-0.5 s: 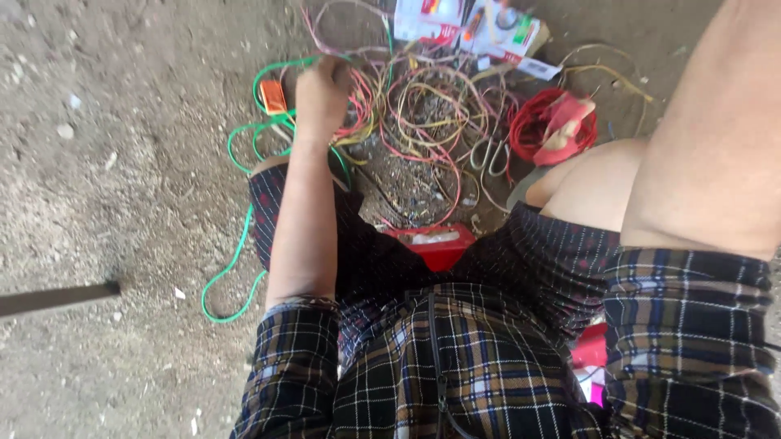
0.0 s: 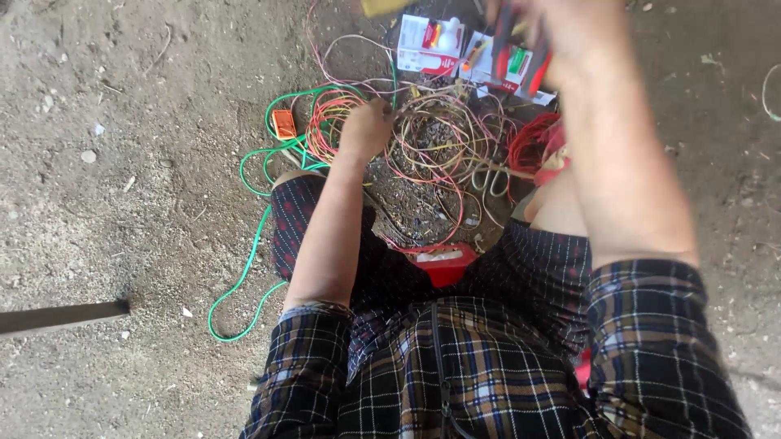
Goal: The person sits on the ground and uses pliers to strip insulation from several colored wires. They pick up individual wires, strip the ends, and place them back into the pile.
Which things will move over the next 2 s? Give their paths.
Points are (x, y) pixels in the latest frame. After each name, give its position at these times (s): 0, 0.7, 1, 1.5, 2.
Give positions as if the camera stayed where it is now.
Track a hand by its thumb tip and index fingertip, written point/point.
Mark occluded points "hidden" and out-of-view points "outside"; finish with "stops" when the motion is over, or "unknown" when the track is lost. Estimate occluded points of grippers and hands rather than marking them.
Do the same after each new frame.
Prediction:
red and black pliers: (512, 43) (512, 87) (519, 90) (459, 130) (455, 126)
yellow wire: (386, 6) (469, 88) (467, 89) (436, 72) (452, 80)
left hand: (391, 112)/(389, 118) (446, 130)/(454, 128) (447, 124)/(454, 116) (427, 110)/(431, 82) (429, 114)/(431, 79)
right hand: outside (494, 81)/(487, 53) (497, 94)/(501, 74) (453, 148)/(450, 126) (451, 146)/(442, 124)

